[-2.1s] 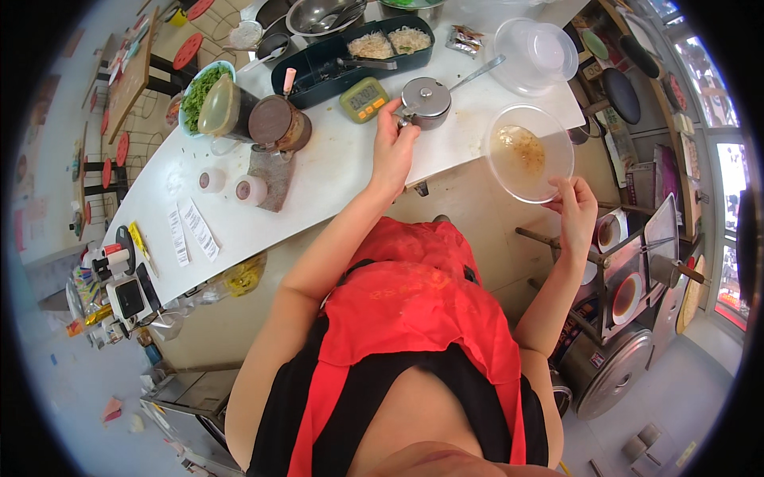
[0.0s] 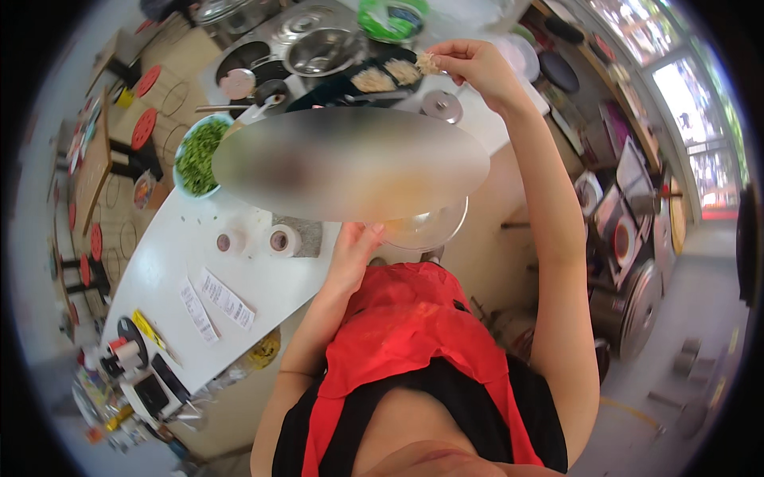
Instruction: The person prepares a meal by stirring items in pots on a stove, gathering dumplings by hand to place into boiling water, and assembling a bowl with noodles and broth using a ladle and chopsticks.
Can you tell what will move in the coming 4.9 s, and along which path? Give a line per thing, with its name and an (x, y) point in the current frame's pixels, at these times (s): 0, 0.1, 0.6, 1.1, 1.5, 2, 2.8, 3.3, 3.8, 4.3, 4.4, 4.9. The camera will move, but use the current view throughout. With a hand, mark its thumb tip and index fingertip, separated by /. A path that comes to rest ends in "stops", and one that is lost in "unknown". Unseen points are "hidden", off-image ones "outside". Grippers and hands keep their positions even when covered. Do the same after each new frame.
clear plastic bowl: (418, 209) (424, 219) (522, 305) (534, 396) (544, 407) (545, 402) (544, 405) (542, 405) (556, 384) (588, 326) (594, 313) (626, 256)
pinch of pale dried shrimp: (426, 62) (444, 119) hidden hidden hidden hidden hidden hidden hidden hidden hidden hidden
clump of dark dried seaweed: hidden hidden hidden hidden hidden hidden (486, 466) (483, 473) outside (598, 336) (603, 317) (628, 258)
left hand: (376, 223)/(375, 200) (384, 227)/(383, 203) (507, 309)/(506, 285) (534, 399)/(533, 378) (545, 406)/(542, 399) (544, 406)/(543, 385) (541, 410)/(541, 389) (538, 406)/(540, 390) (553, 382)/(552, 368) (590, 316)/(586, 306) (597, 304)/(592, 294) (625, 247)/(621, 239)
right hand: (433, 64)/(427, 61) (456, 119)/(448, 112) (535, 337)/(543, 325) outside outside (488, 469)/(492, 470) (489, 471)/(489, 473) outside outside (604, 344)/(607, 345) (612, 324)/(615, 323) (648, 297)/(654, 293)

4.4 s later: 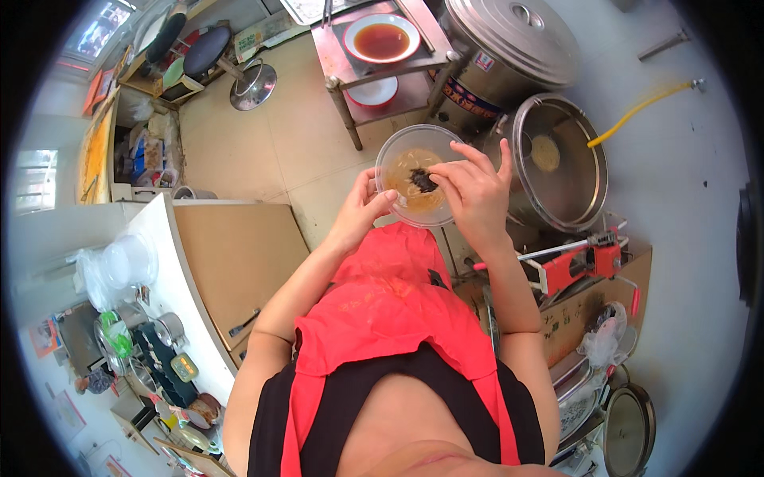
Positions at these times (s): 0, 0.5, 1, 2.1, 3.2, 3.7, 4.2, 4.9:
clear plastic bowl: (424, 175) (380, 63) (356, 0) outside stops
clump of dark dried seaweed: (423, 180) (384, 62) (363, 2) (367, 23) stops
large metal stockpot lid: (514, 33) (514, 33) (514, 33) (522, 37) (569, 99) stops
long steel ladle: hidden (390, 16) (390, 16) (390, 16) (390, 16) (413, 1) (488, 37) (474, 54)
left hand: (393, 189)/(391, 170) (352, 72)/(351, 66) (341, 9)/(340, 9) (326, 24)/(326, 28) (320, 48)/(307, 46) (315, 42)/(304, 39) (340, 25)/(341, 30) (364, 19)/(361, 24)
right hand: (439, 175)/(440, 168) (464, 35)/(461, 22) (518, 32)/(528, 28) (544, 36)/(549, 39) (439, 41)/(442, 30) (447, 39)/(446, 42) (495, 58)/(495, 63) (475, 56)/(477, 60)

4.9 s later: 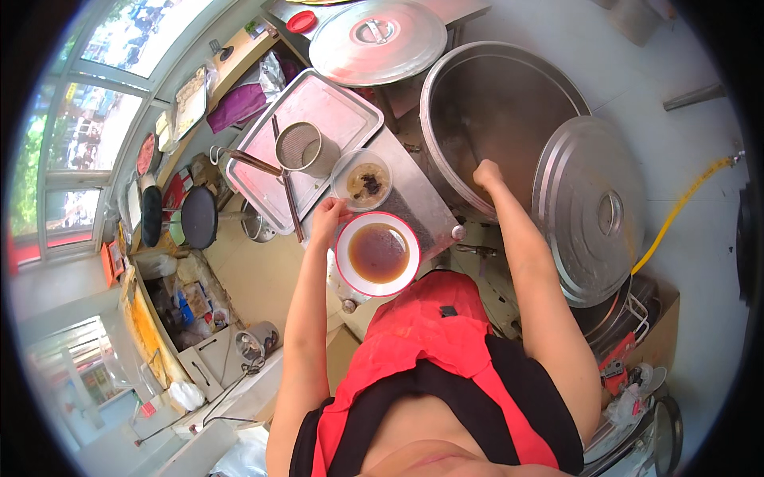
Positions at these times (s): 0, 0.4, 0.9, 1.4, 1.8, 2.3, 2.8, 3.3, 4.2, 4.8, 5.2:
large metal stockpot lid: (591, 211) (591, 211) (591, 211) (591, 211) (591, 211) (591, 211) (591, 211) (591, 211) (591, 211) (589, 208) (567, 185)
long steel ladle: (474, 149) (477, 146) (493, 185) (454, 252) (444, 260) (449, 250) (449, 252) (477, 249) (391, 152) (379, 156) (379, 156)
left hand: (345, 198)/(345, 205) (339, 205)/(346, 210) (340, 245)/(344, 242) (340, 273)/(345, 272) (312, 286)/(317, 283) (329, 324)/(331, 326) (333, 314)/(334, 313) (336, 316)/(337, 316) (342, 324)/(344, 324) (346, 332)/(348, 332) (290, 266)/(291, 269)
right hand: (479, 172)/(481, 172) (488, 174)/(493, 179) (521, 268)/(519, 255) (507, 342)/(507, 318) (497, 345)/(503, 318) (502, 344)/(513, 315) (501, 342)/(511, 316) (518, 338)/(522, 314) (446, 205)/(445, 196) (600, 196)/(611, 182) (591, 179)/(595, 177)

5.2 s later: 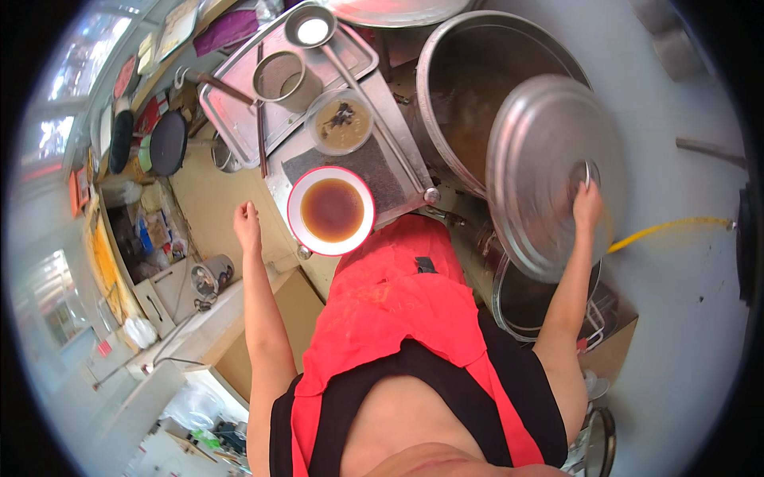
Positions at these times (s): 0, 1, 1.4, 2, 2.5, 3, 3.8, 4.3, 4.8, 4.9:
large metal stockpot lid: (556, 179) (521, 110) stops
pair of long brown chopsticks: (260, 119) (227, 189) (335, 311) (538, 394) (562, 352) (576, 338) (554, 372) (539, 395) (529, 402) (530, 403)
strainer basket of dumplings: hidden (513, 239) (513, 239) (513, 239) (513, 239) (513, 239) (510, 244) (514, 260) (517, 268) (514, 262)
left hand: (250, 202)/(251, 204) (236, 208)/(239, 201) (302, 307)/(308, 297) (454, 360)/(462, 350) (517, 288)/(525, 281) (572, 211)/(579, 216) (497, 242)/(503, 242) (498, 259)/(504, 258) (505, 268)/(510, 267) (499, 262)/(507, 260)
right hand: (582, 182)/(587, 181) (403, 224)/(405, 212) (351, 310)/(340, 309) (512, 379)/(516, 376) (542, 338)/(540, 335) (541, 333)/(541, 327) (525, 352)/(527, 346) (518, 374)/(520, 367) (514, 382)/(517, 376) (511, 383)/(513, 377)

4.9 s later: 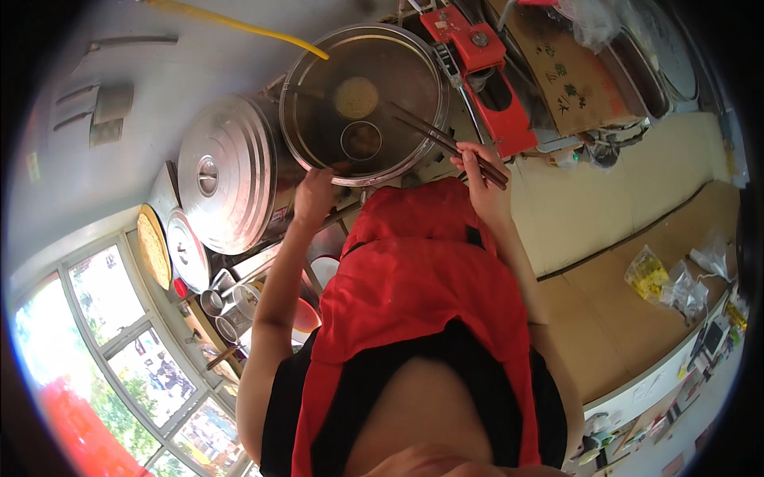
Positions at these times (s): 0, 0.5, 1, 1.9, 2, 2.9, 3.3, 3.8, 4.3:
pair of long brown chopsticks: (449, 144) (443, 141) (429, 134) (418, 124) (426, 123) (469, 91) (464, 106) (419, 134) (409, 132)
strainer basket of noodles: (357, 98) (357, 98) (357, 98) (349, 104) (357, 96) (360, 78) (387, 102) (401, 133) (395, 138)
left hand: (329, 183)/(330, 171) (322, 184)/(323, 169) (294, 101)/(295, 99) (315, 91)/(315, 85) (317, 87)/(318, 81) (380, 79)/(383, 80) (387, 129)/(382, 122) (398, 161)/(396, 154) (394, 166)/(394, 162)
right hand: (466, 155)/(461, 150) (462, 148)/(456, 143) (461, 147)/(456, 141) (452, 110)/(450, 113) (456, 111)/(454, 113) (494, 91)/(489, 87) (486, 109)/(478, 103) (418, 129)/(419, 128) (410, 131)/(410, 131)

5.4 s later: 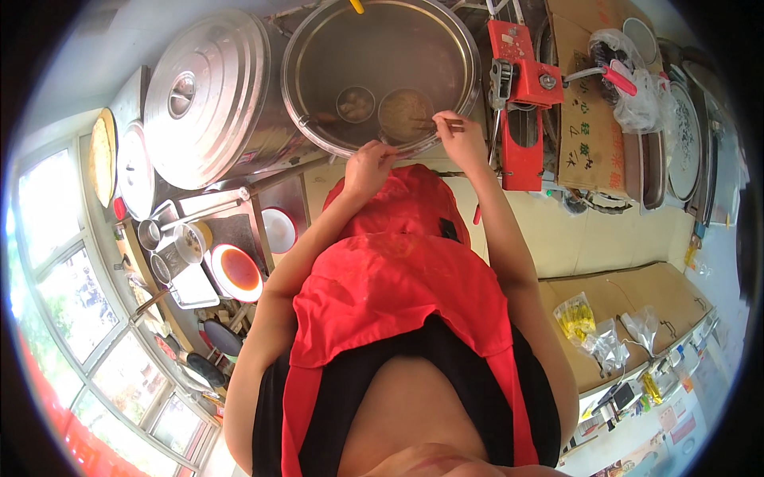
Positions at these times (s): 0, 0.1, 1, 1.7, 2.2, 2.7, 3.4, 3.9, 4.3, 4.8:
pair of long brown chopsticks: (438, 123) (445, 119) (464, 140) (461, 139) (471, 145) (469, 137) (484, 146) (505, 178) (457, 239) (420, 238)
strainer basket of noodles: (406, 116) (406, 115) (412, 102) (429, 65) (429, 61) (412, 66) (426, 59) (429, 115) (379, 152) (361, 167)
left hand: (393, 158)/(394, 153) (393, 158)/(394, 153) (413, 68)/(413, 67) (445, 22)/(443, 21) (413, 47)/(413, 47) (401, 44)/(403, 44) (407, 40)/(408, 35) (398, 121)/(399, 110) (376, 251)/(374, 236) (384, 236)/(373, 214)
right hand: (440, 120)/(439, 118) (448, 114)/(447, 113) (469, 154)/(471, 147) (456, 166)/(462, 156) (468, 171)/(472, 161) (466, 160)/(469, 151) (481, 172)/(486, 162) (516, 204)/(518, 195) (476, 259)/(476, 253) (434, 260)/(432, 254)

